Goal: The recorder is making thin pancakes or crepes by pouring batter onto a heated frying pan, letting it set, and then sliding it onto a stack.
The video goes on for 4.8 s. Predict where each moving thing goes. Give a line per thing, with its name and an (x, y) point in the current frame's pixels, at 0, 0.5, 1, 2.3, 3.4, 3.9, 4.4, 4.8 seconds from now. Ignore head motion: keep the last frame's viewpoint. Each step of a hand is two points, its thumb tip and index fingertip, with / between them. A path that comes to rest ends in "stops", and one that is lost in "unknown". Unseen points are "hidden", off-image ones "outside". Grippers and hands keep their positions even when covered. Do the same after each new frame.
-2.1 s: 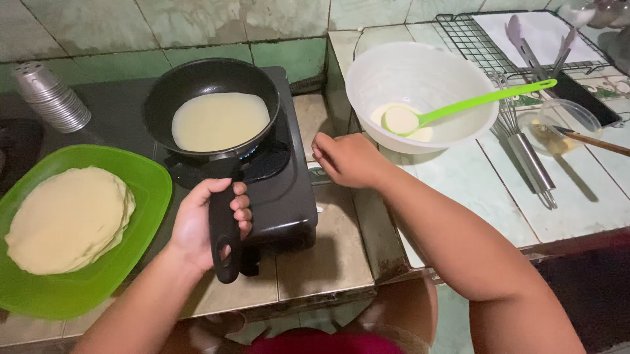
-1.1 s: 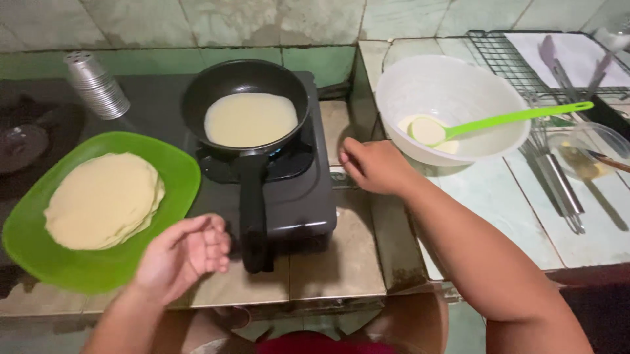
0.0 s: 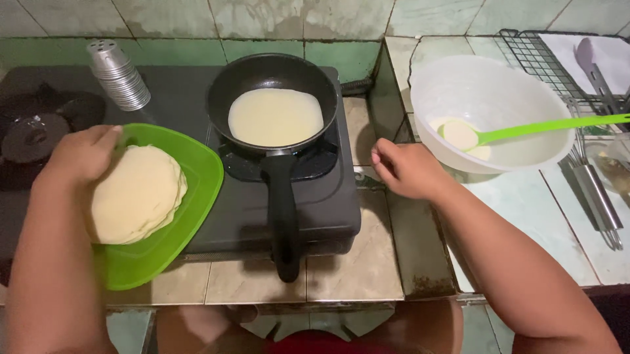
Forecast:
left hand: (113, 127)/(112, 127) (150, 127)/(124, 121) (152, 131)/(123, 125) (153, 154)/(123, 131) (157, 155)/(121, 124) (155, 146)/(122, 126) (156, 146)/(122, 125) (168, 130)/(155, 120)

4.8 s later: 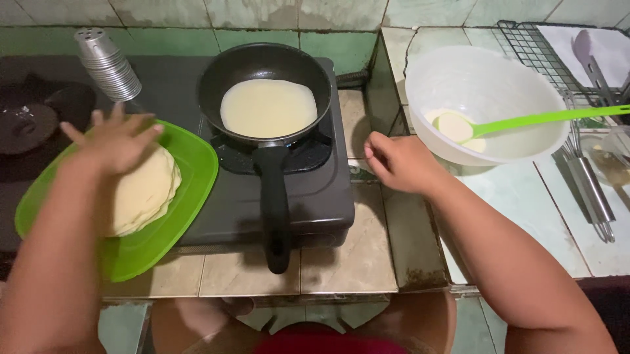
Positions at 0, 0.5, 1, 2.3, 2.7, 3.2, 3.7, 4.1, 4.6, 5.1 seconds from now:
green plate with a stack of crepes: (118, 198) (112, 202) (106, 208) (112, 205) (115, 204) (127, 198) (130, 196) (127, 195) (128, 197) (123, 203)
left hand: (156, 123)/(143, 113) (181, 151)/(177, 133) (212, 177)/(189, 139) (61, 183)/(64, 161) (69, 180)/(78, 159) (84, 180)/(97, 143) (79, 181)/(99, 140) (117, 127)/(112, 106) (125, 116)/(122, 115) (120, 121)/(115, 117)

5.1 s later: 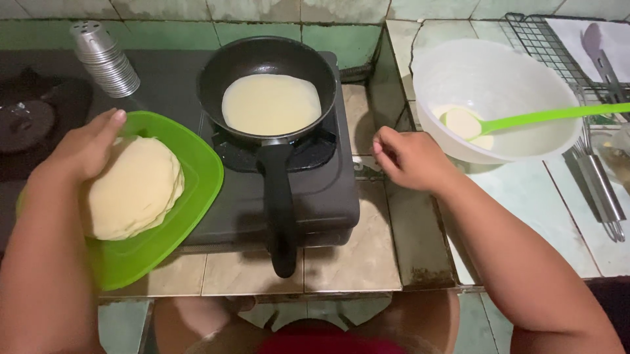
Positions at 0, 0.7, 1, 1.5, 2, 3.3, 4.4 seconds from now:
left hand: (120, 113)/(113, 109) (102, 102)/(106, 111) (98, 97)/(109, 108) (105, 98)/(107, 105) stops

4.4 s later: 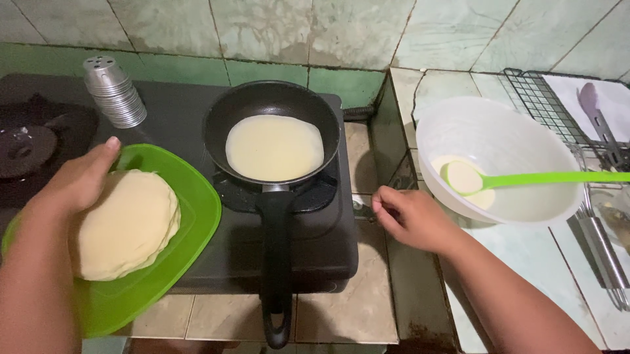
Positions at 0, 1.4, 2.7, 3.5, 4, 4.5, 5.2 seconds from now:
left hand: (113, 141)/(113, 145) (116, 142)/(114, 145) (150, 174)/(114, 148) (140, 170)/(115, 146) (120, 169)/(106, 144) (134, 268)/(136, 252) (130, 263)/(131, 256)

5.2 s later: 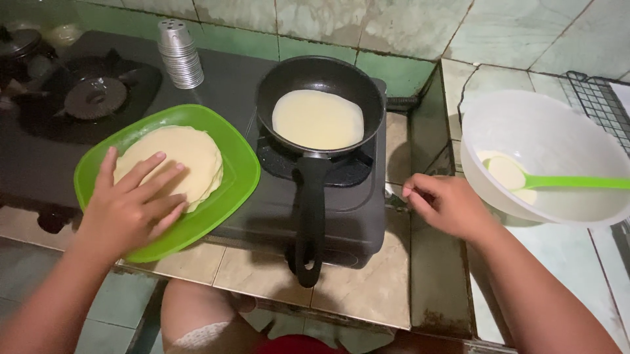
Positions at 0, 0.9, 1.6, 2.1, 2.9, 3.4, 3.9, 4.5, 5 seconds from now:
left hand: (179, 205)/(181, 199) (178, 211)/(189, 199) (178, 219)/(191, 196) (179, 217)/(189, 201) (210, 211)/(214, 202) (275, 184)/(311, 220) (304, 171)/(323, 192) (303, 174)/(318, 194) (312, 178)/(320, 191)
right hand: (410, 196)/(409, 192) (410, 195)/(409, 192) (409, 195)/(407, 192) (410, 194)/(408, 192) (411, 193)/(408, 190) (411, 188)/(409, 184) (411, 183)/(408, 180) (411, 182)/(408, 178) (402, 188)/(400, 185)

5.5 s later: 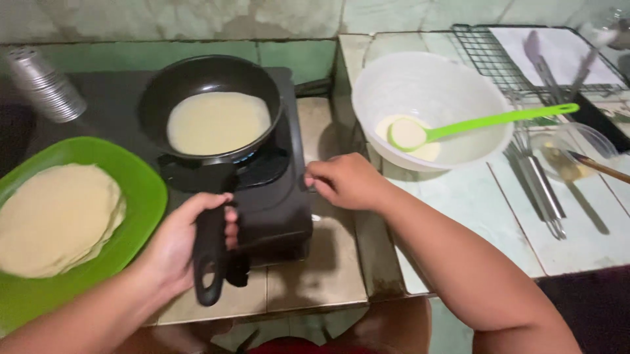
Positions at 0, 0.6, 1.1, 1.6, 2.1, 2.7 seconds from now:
right hand: (315, 183)/(313, 182) (318, 183)/(316, 179) (328, 184)/(313, 170) (327, 176)/(323, 169) stops

